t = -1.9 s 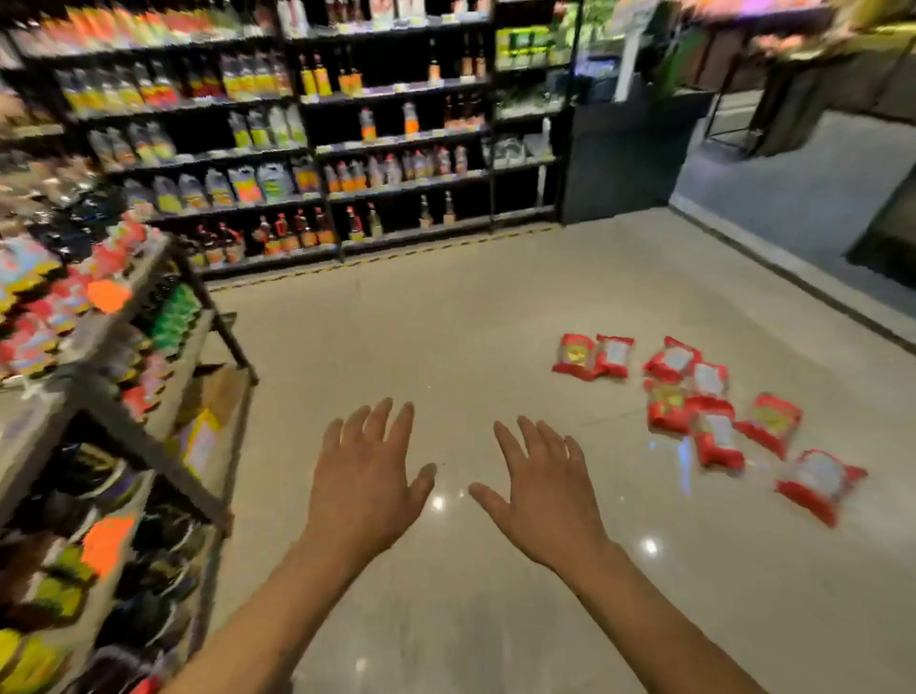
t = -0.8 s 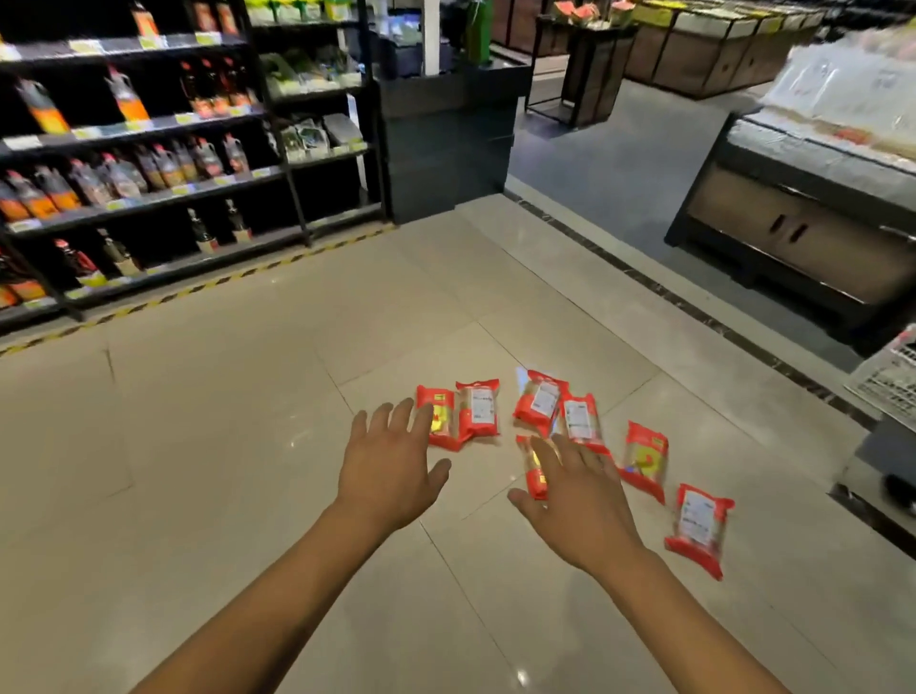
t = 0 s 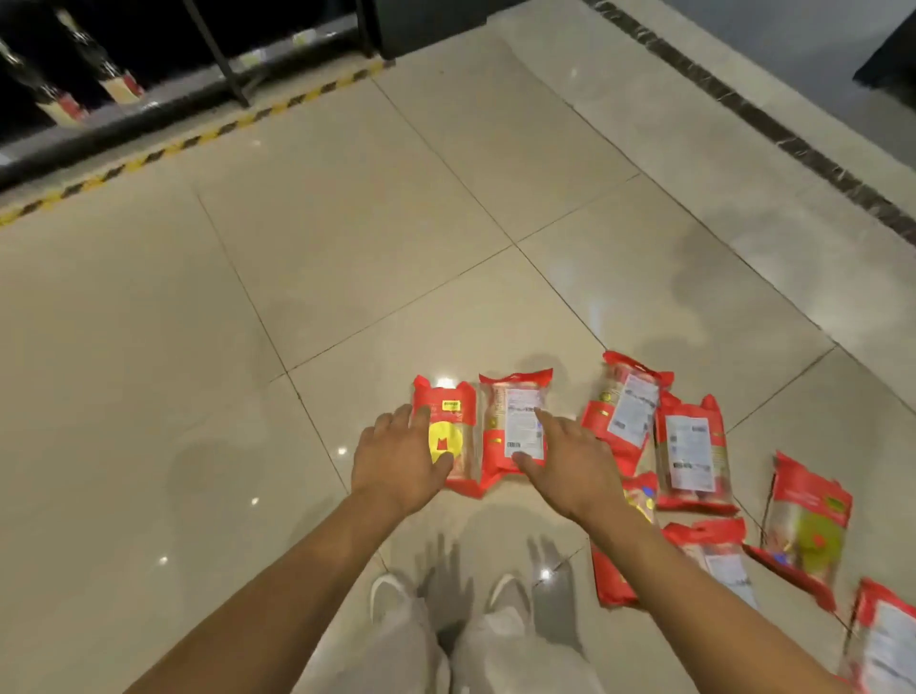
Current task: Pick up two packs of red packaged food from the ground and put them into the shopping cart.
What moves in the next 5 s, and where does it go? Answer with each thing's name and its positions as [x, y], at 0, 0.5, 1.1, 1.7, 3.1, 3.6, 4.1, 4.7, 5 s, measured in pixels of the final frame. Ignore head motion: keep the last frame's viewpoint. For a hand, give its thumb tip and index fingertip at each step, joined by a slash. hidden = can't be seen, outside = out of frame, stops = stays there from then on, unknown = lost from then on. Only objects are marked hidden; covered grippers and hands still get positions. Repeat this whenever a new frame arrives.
red pack with gold emblem: [447, 434] [445, 438] [349, 382] hidden hidden hidden hidden hidden hidden
red pack with white label: [515, 425] [513, 430] [503, 367] hidden hidden hidden hidden hidden hidden
left hand: [451, 453]/[422, 406] [451, 447]/[428, 448] [358, 413]/[316, 401] unknown
right hand: [515, 456]/[539, 419] [514, 439]/[534, 429] [517, 394]/[547, 361] unknown

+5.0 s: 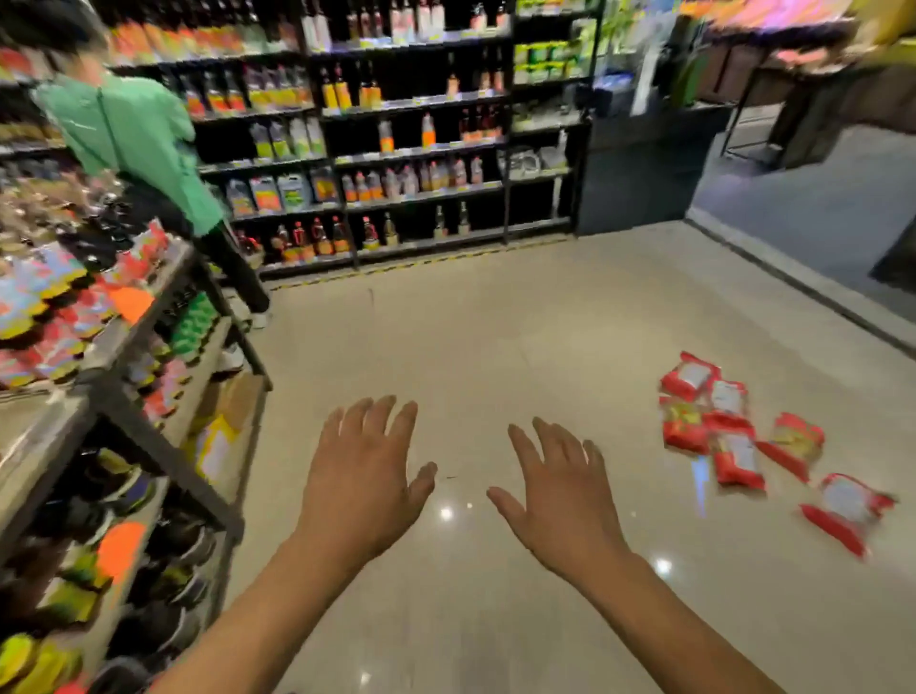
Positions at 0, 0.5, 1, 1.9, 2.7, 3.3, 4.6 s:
red pack with gold emblem: [684, 425] [684, 425] [684, 425] [684, 425] [700, 393] [750, 192] outside
red pack with white label: [737, 456] [737, 456] [737, 456] [737, 456] [762, 424] [804, 205] outside
left hand: [433, 465]/[404, 416] [784, 396]/[772, 342] [749, 310]/[735, 294] [734, 372]/[719, 363] [704, 390]/[685, 388] [749, 198]/[714, 194] outside
right hand: [493, 487]/[519, 451] [823, 437]/[864, 410] [810, 323]/[837, 319] [784, 396]/[794, 396] [760, 422]/[777, 421] [808, 210]/[819, 200] outside/[457, 680]

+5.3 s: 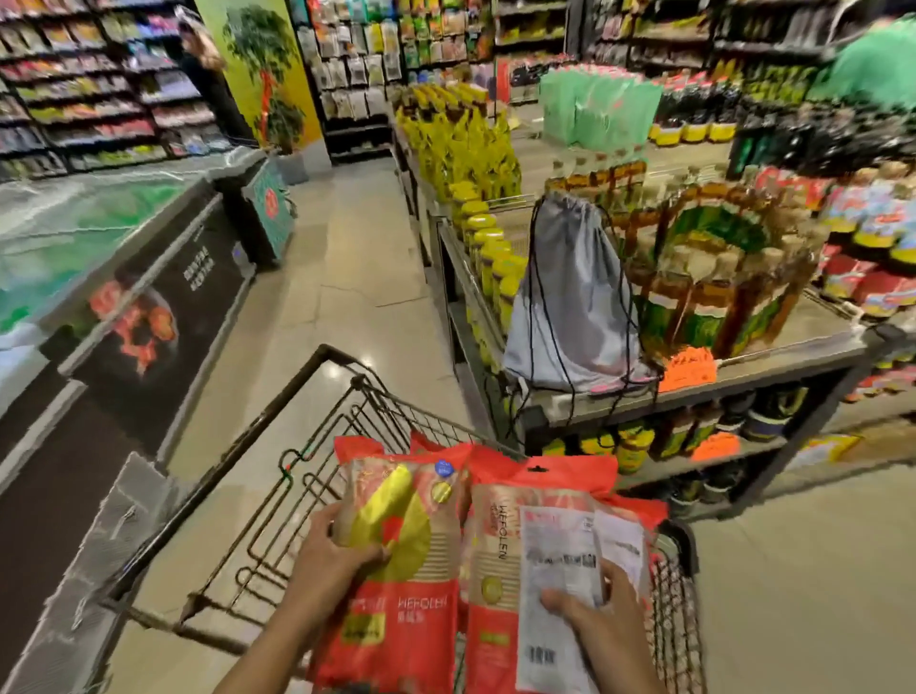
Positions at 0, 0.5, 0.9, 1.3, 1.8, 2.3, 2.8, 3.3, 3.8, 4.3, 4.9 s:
red pack with gold emblem: [396, 561] [426, 509] [419, 492] [430, 480] stops
red pack with white label: [540, 580] [513, 543] [495, 523] [507, 513] stops
left hand: [396, 558]/[358, 511] [420, 481]/[403, 464] [431, 452]/[424, 435] outside unknown
right hand: [537, 597]/[574, 562] [496, 514]/[529, 520] [486, 494]/[538, 479] outside unknown

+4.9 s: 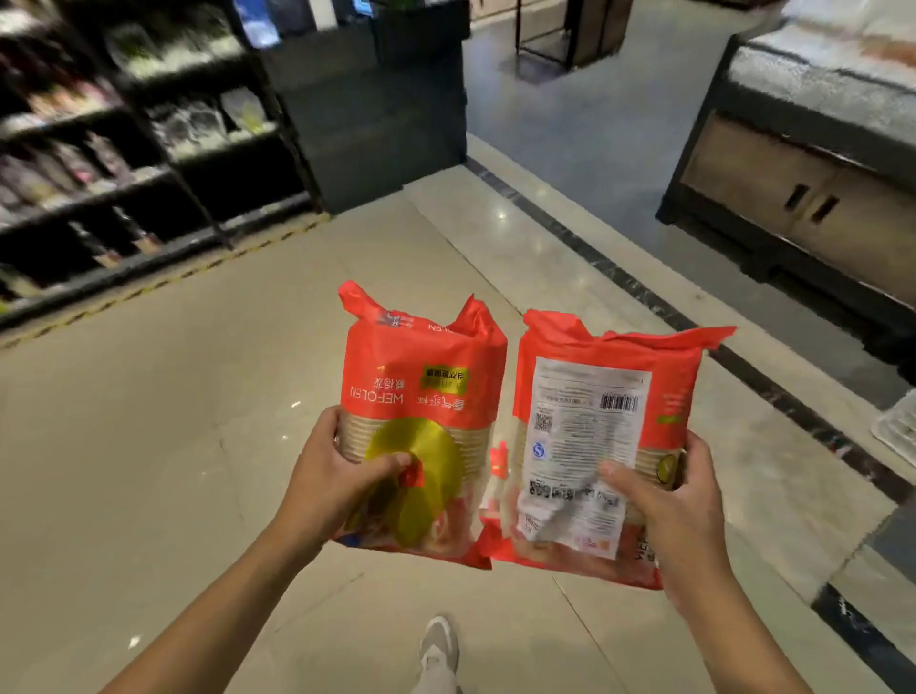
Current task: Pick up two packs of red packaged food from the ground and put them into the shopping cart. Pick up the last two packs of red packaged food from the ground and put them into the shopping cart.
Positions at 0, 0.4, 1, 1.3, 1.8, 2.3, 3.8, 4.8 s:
red pack with gold emblem: [418, 434] outside hidden hidden hidden hidden hidden hidden
red pack with white label: [598, 448] outside hidden hidden hidden hidden hidden hidden
left hand: [416, 457]/[376, 411] outside unknown
right hand: [601, 475]/[642, 425] outside/[29, 653] unknown

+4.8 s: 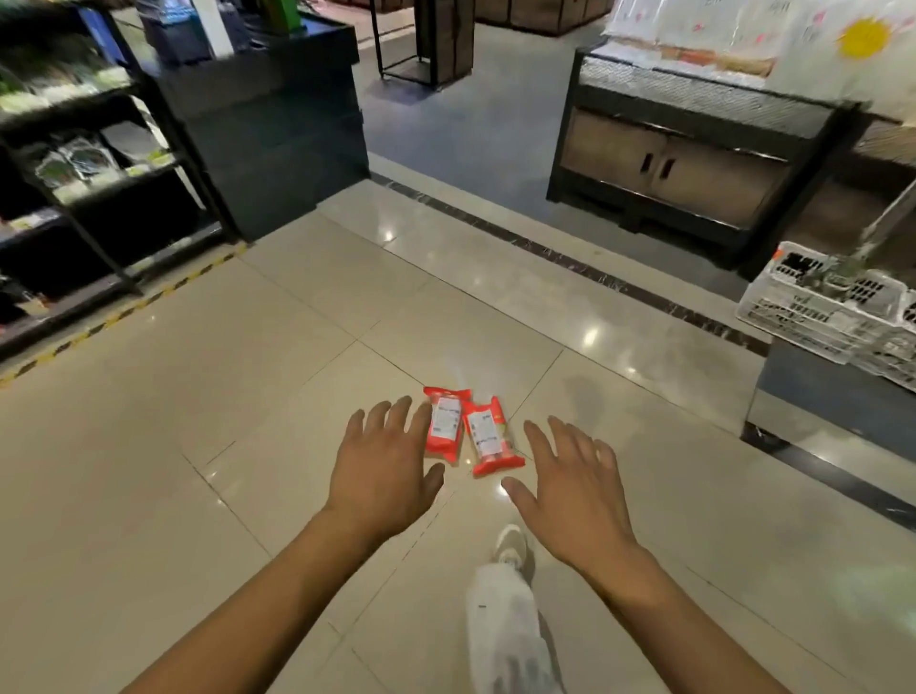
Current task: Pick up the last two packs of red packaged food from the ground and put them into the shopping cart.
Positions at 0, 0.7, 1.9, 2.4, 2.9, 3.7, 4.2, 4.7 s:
red pack with white label: [445, 422] [445, 422] [309, 275] outside hidden hidden hidden hidden
red pack with white label: [490, 435] [490, 435] [409, 227] [29, 652] hidden hidden hidden hidden
left hand: [438, 471]/[418, 411] [446, 407]/[432, 398] [318, 275]/[284, 282] unknown
right hand: [504, 477]/[530, 431] [488, 422]/[498, 422] [428, 247]/[430, 222] [187, 673]/[126, 565] unknown

